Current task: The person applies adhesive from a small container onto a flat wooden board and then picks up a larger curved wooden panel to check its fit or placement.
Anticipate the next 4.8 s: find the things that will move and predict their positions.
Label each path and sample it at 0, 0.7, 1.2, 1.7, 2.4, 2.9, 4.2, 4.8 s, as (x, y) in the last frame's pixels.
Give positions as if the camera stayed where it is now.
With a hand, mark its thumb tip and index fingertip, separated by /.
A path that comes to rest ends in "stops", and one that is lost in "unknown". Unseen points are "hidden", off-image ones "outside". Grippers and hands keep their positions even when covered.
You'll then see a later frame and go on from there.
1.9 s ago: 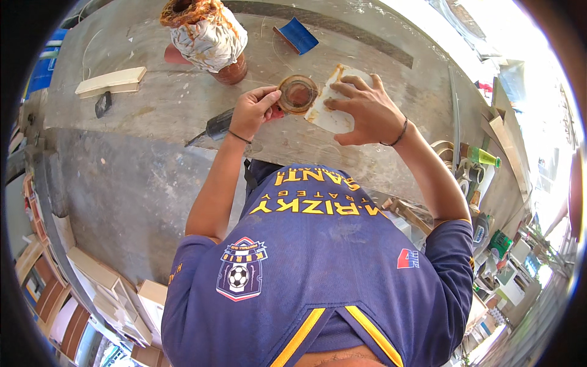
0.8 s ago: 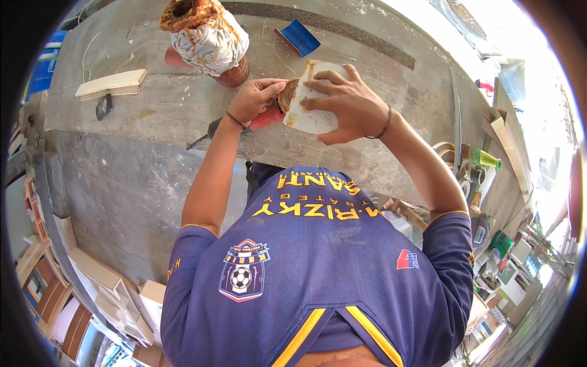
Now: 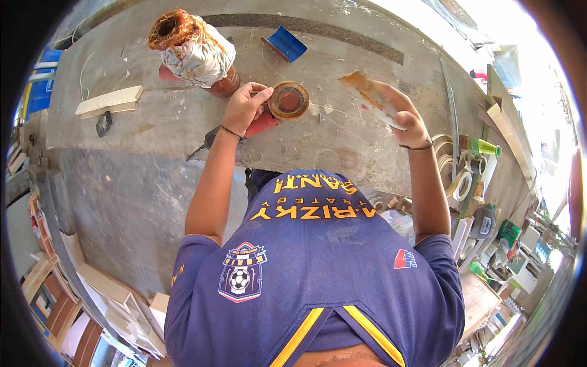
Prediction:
white glue-stained spreader card: (373, 99) (366, 113) (356, 105) (313, 106) (307, 105) (343, 115) (324, 111) (329, 106)
left hand: (269, 91)/(270, 91) (287, 77)/(291, 80) (232, 92)/(250, 96) (240, 99)/(268, 103) (239, 100)/(267, 104) (238, 99)/(265, 102) (244, 96)/(275, 105) (240, 100)/(275, 110)
right hand: (398, 118)/(364, 86) (419, 115)/(374, 89) (391, 112)/(351, 89) (316, 141)/(307, 111) (311, 140)/(300, 112) (346, 147)/(340, 114) (330, 147)/(319, 113) (335, 142)/(320, 112)

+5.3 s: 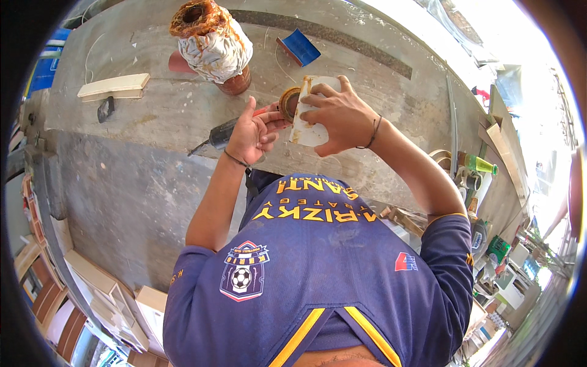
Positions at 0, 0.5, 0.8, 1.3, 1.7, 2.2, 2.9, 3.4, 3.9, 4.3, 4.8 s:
white glue-stained spreader card: (317, 111) (351, 121) (361, 116) (362, 120) (364, 121) (366, 120) (367, 126) (368, 127) (309, 118) (330, 120) (311, 111)
left hand: (250, 97)/(285, 114) (250, 98)/(283, 111) (254, 102)/(284, 105) (249, 99)/(282, 106) (248, 97)/(278, 106) (242, 85)/(277, 99) (245, 83)/(270, 91) (260, 86)/(277, 94) (246, 86)/(272, 102) (247, 90)/(277, 107) (245, 91)/(275, 107)
right hand: (321, 148)/(308, 120) (350, 155)/(343, 127) (358, 151)/(352, 111) (369, 154)/(354, 113) (373, 153)/(355, 113) (392, 149)/(359, 111) (393, 146)/(357, 109) (395, 148)/(357, 110) (311, 157)/(301, 127) (330, 157)/(321, 127) (316, 150)/(305, 121)

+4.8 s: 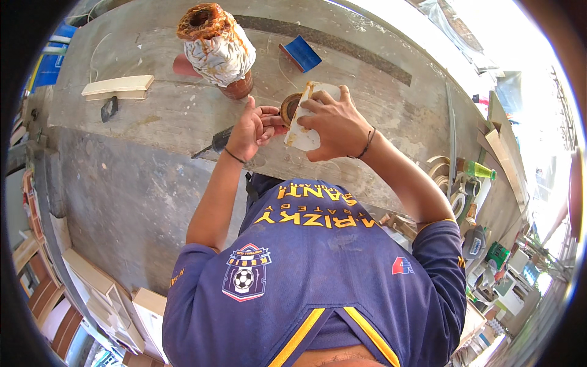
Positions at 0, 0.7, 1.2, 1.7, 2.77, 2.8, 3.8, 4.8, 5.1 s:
white glue-stained spreader card: (312, 117) (351, 135) (378, 112) (385, 111) (375, 112) (375, 112) (320, 123) (327, 125) (356, 135)
red and black angle grinder with round pad: (273, 128) (274, 126) (270, 121) (267, 120) (265, 117) (265, 117) (271, 125) (273, 128) (272, 123)
left hand: (247, 96)/(276, 112) (245, 94)/(278, 111) (254, 101)/(284, 112) (248, 101)/(281, 111) (251, 105)/(285, 104) (251, 105)/(285, 103) (249, 88)/(282, 103) (251, 95)/(287, 108) (249, 93)/(284, 104)
right hand: (316, 154)/(306, 126) (347, 166)/(346, 137) (399, 143)/(370, 102) (427, 128)/(379, 92) (423, 131)/(375, 95) (423, 132)/(375, 95) (324, 161)/(312, 128) (327, 161)/(314, 133) (348, 166)/(341, 139)

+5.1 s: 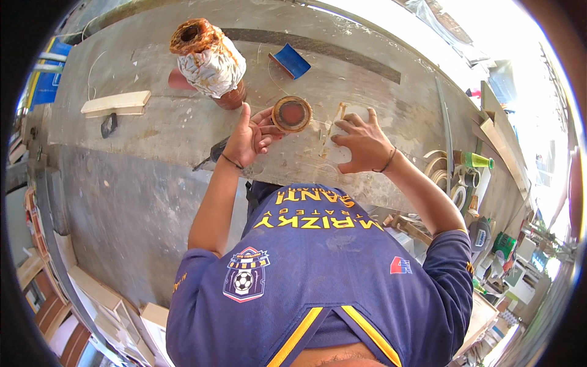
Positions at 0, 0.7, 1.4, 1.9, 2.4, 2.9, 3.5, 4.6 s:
white glue-stained spreader card: (349, 137) (348, 116) (352, 119) (314, 126) (304, 126) (344, 135) (362, 132) (375, 124)
left hand: (243, 103)/(277, 112) (247, 110)/(284, 110) (246, 102)/(279, 109) (260, 93)/(287, 112) (255, 93)/(286, 111) (254, 90)/(286, 111) (248, 106)/(283, 116) (237, 102)/(262, 116)
right hand: (343, 168)/(335, 142) (364, 138)/(341, 105) (369, 133)/(338, 104) (321, 161)/(306, 136) (311, 161)/(297, 135) (339, 169)/(331, 143) (366, 160)/(352, 125) (418, 138)/(376, 108)

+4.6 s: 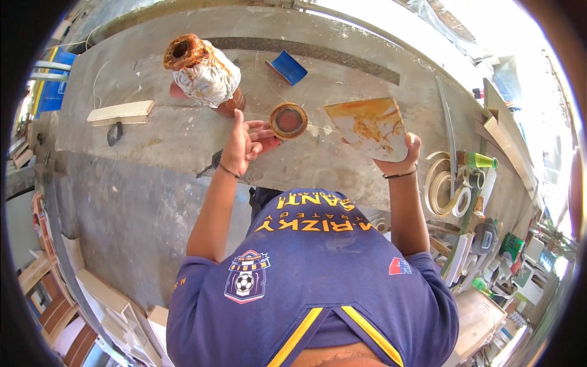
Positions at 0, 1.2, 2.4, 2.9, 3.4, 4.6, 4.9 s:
white glue-stained spreader card: (371, 127) (298, 14) (276, 24) (295, 48) (362, 92) (304, 124) (294, 117)
glue bottle wrapped in white plastic: (206, 75) (251, 49) (251, 54) (251, 64) (217, 68) (214, 75) (214, 75)
left hand: (235, 110)/(261, 123) (273, 65)/(229, 38) (274, 68)/(231, 39) (272, 82)/(226, 51) (237, 87)/(188, 67) (251, 114)/(266, 116) (253, 115)/(269, 118)
right hand: (414, 139)/(371, 111) (305, 8)/(287, 8) (281, 41)/(286, 26) (300, 70)/(308, 51) (410, 89)/(367, 66) (303, 159)/(297, 131) (294, 152)/(288, 124)

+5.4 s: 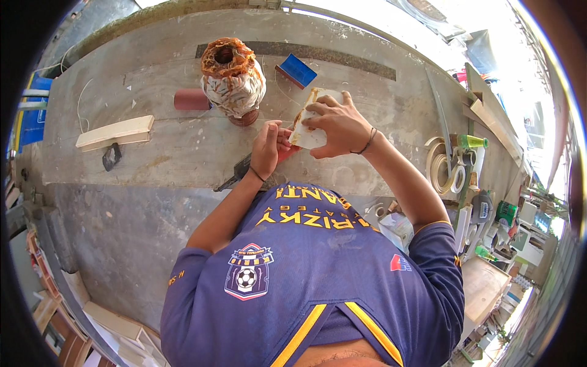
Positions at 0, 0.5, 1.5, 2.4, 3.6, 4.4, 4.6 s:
white glue-stained spreader card: (316, 119) (316, 120) (314, 119) (335, 135) (352, 134) (336, 136) (329, 129)
left hand: (271, 124)/(283, 124) (271, 125)/(282, 124) (271, 125)/(281, 124) (272, 127)/(280, 126) (281, 111)/(303, 125) (284, 85)/(305, 105) (275, 92)/(295, 109)
right hand: (320, 151)/(310, 125) (318, 152)/(310, 126) (315, 154)/(307, 128) (332, 169)/(325, 145) (347, 166)/(342, 140) (334, 170)/(326, 141) (325, 164)/(319, 134)

